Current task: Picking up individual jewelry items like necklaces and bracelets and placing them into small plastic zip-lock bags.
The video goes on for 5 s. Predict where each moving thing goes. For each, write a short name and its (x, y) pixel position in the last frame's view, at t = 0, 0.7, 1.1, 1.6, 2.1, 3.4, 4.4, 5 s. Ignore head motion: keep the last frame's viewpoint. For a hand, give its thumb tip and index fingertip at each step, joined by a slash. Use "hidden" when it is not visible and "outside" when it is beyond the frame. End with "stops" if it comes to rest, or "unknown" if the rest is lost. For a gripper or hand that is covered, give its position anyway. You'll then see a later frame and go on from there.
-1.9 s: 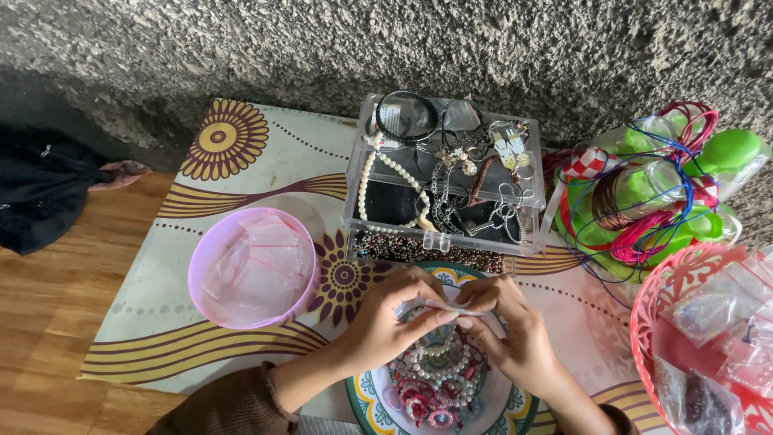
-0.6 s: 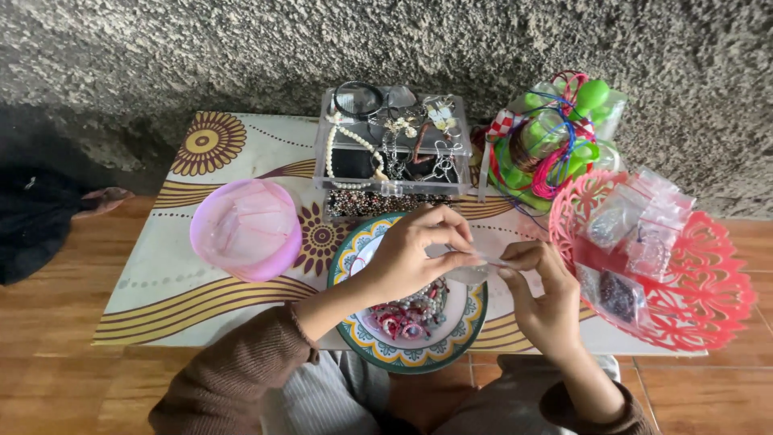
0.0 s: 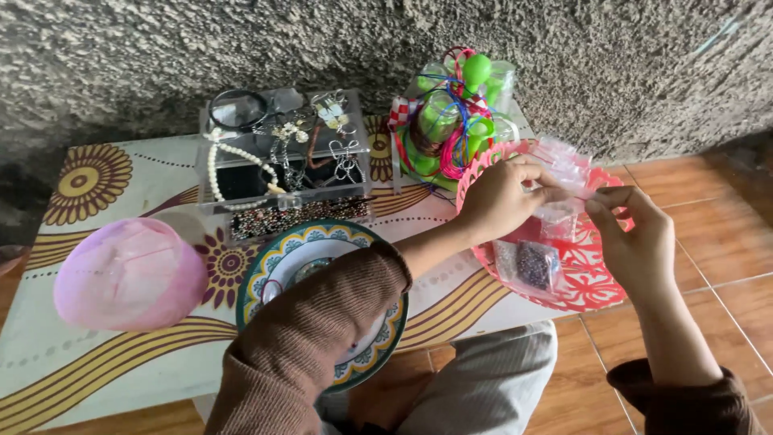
clear zip bag with beaded bracelet: (562, 211) (532, 215) stops
small clear zip bag: hidden hidden hidden hidden hidden (288, 247) (251, 246) (244, 261)
cream pearl bracelet: hidden hidden hidden hidden hidden (297, 302) (284, 269) (299, 242)
left hand: (565, 200)/(555, 197) (526, 181)/(521, 156) (416, 247)/(404, 238) (97, 283)/(88, 294) (98, 269)/(87, 267) (304, 262)/(272, 215) (273, 265)/(249, 217) (229, 249)/(275, 243)
right hand: (593, 209)/(597, 204) (564, 195)/(594, 166) (439, 257)/(457, 199) (193, 273)/(212, 272) (168, 280)/(170, 262) (307, 227)/(311, 237) (315, 259)/(309, 257) (326, 237)/(322, 233)

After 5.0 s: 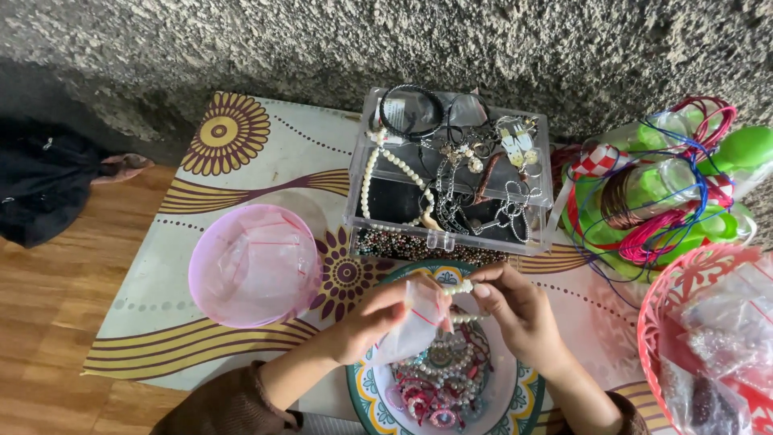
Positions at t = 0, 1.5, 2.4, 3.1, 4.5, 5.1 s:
small clear zip bag: (409, 323) (435, 352) (437, 323) (434, 319) (434, 325) (431, 310)
cream pearl bracelet: (460, 302) (493, 312) (466, 305) (453, 308) (431, 332) (424, 326)
left hand: (403, 309)/(443, 304) (435, 352)/(471, 343) (433, 320)/(465, 307) (434, 313)/(462, 309) (446, 337)/(457, 334) (438, 310)/(438, 338)
right hand: (479, 292)/(470, 282) (517, 290)/(518, 279) (493, 295)/(490, 285) (471, 306)/(482, 289) (463, 320)/(468, 290) (466, 315)/(466, 276)

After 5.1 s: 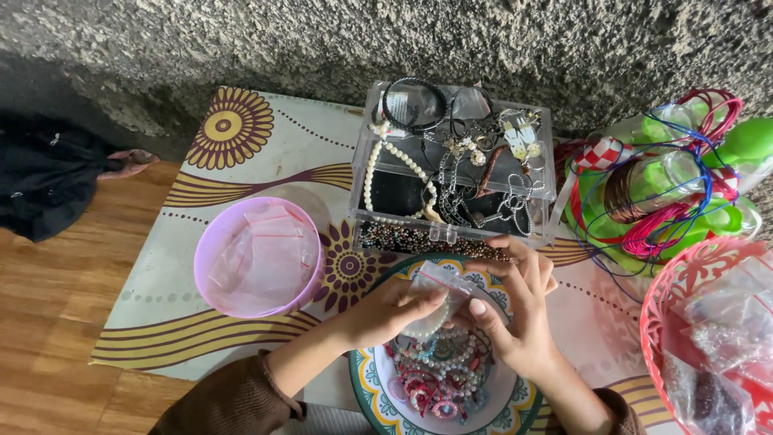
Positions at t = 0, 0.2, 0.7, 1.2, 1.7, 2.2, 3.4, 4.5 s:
small clear zip bag: (432, 300) (431, 300) (432, 317) (434, 316) (447, 302) (450, 301) (479, 363) outside
cream pearl bracelet: (425, 314) (424, 315) (427, 329) (430, 326) (442, 319) (444, 318) (472, 376) outside
left hand: (439, 299)/(440, 328) (439, 297)/(454, 324) (438, 296)/(411, 325) (441, 292)/(436, 285) (442, 290)/(428, 289) (442, 292)/(432, 289) (487, 347)/(477, 346) outside
right hand: (467, 304)/(468, 265) (469, 302)/(466, 271) (459, 305)/(471, 303) (461, 304)/(467, 300) (461, 303)/(477, 307) (461, 305)/(473, 305) (494, 358)/(502, 344) outside

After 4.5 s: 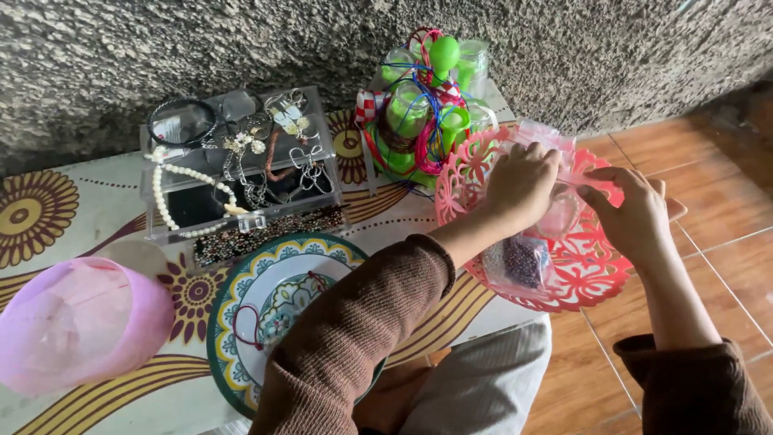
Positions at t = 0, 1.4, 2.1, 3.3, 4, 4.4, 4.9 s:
small clear zip bag: hidden hidden hidden (59, 280) (53, 295) (8, 288) outside
left hand: (556, 183)/(548, 167) (78, 312)/(79, 312) (27, 322)/(44, 304) (60, 324)/(73, 333) (0, 314)/outside outside outside
right hand: (581, 195)/(592, 180) (134, 286)/(123, 271) (81, 293)/(58, 296) (67, 263)/(54, 266) (100, 255)/(68, 254) (85, 260)/(57, 244) (49, 274)/(30, 241)

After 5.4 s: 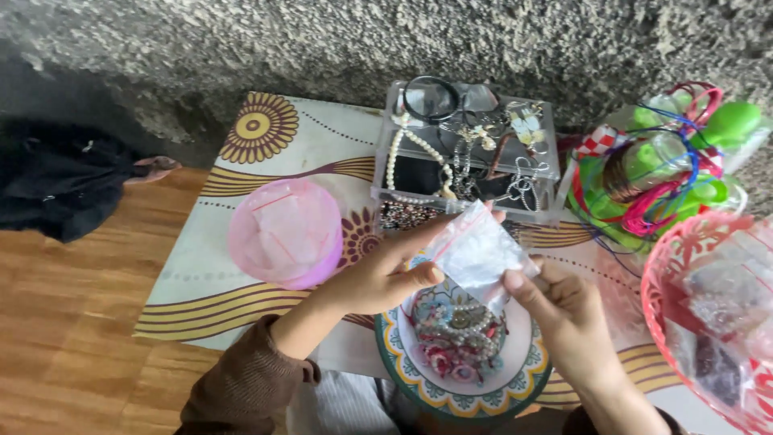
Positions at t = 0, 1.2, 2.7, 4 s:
small clear zip bag: (478, 254) (422, 244) (433, 280) (416, 272)
white bead bracelet with red cord: (464, 324) (453, 298) (483, 265) (480, 259)
left hand: (441, 275)/(466, 217) (426, 260)/(422, 264) (455, 292)/(463, 292) (429, 234)/(464, 254)
right hand: (510, 280)/(498, 284) (462, 296)/(461, 283) (501, 261)/(492, 252) (488, 262)/(493, 254)

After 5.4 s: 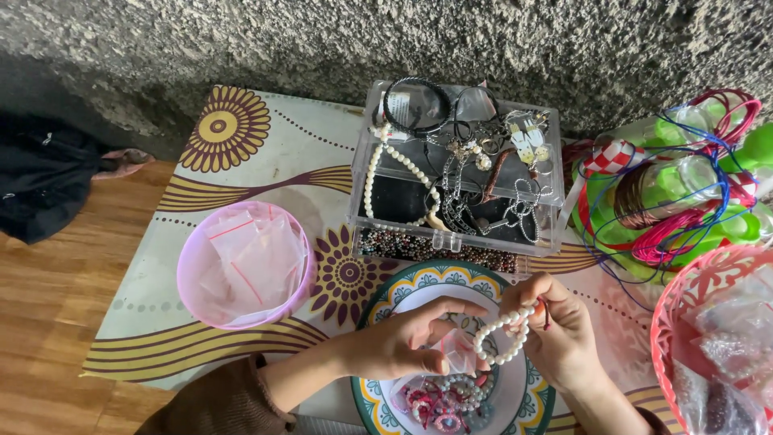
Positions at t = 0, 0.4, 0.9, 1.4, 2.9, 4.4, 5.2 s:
small clear zip bag: (444, 355) (434, 363) (430, 342) (433, 341) (426, 344) (440, 365) (438, 373)
white bead bracelet with red cord: (505, 336) (479, 335) (466, 325) (456, 335) (423, 350) (434, 374) (433, 380)
left hand: (441, 373)/(487, 317) (438, 358)/(488, 316) (426, 309)/(461, 363) (433, 327)/(480, 332) (430, 320)/(468, 342) (448, 335)/(493, 325) (450, 343)/(487, 349)
right hand: (526, 309)/(527, 306) (507, 325)/(504, 319) (500, 324)/(498, 316) (482, 330)/(476, 321) (457, 369)/(455, 331) (466, 381)/(469, 338) (461, 382)/(462, 338)

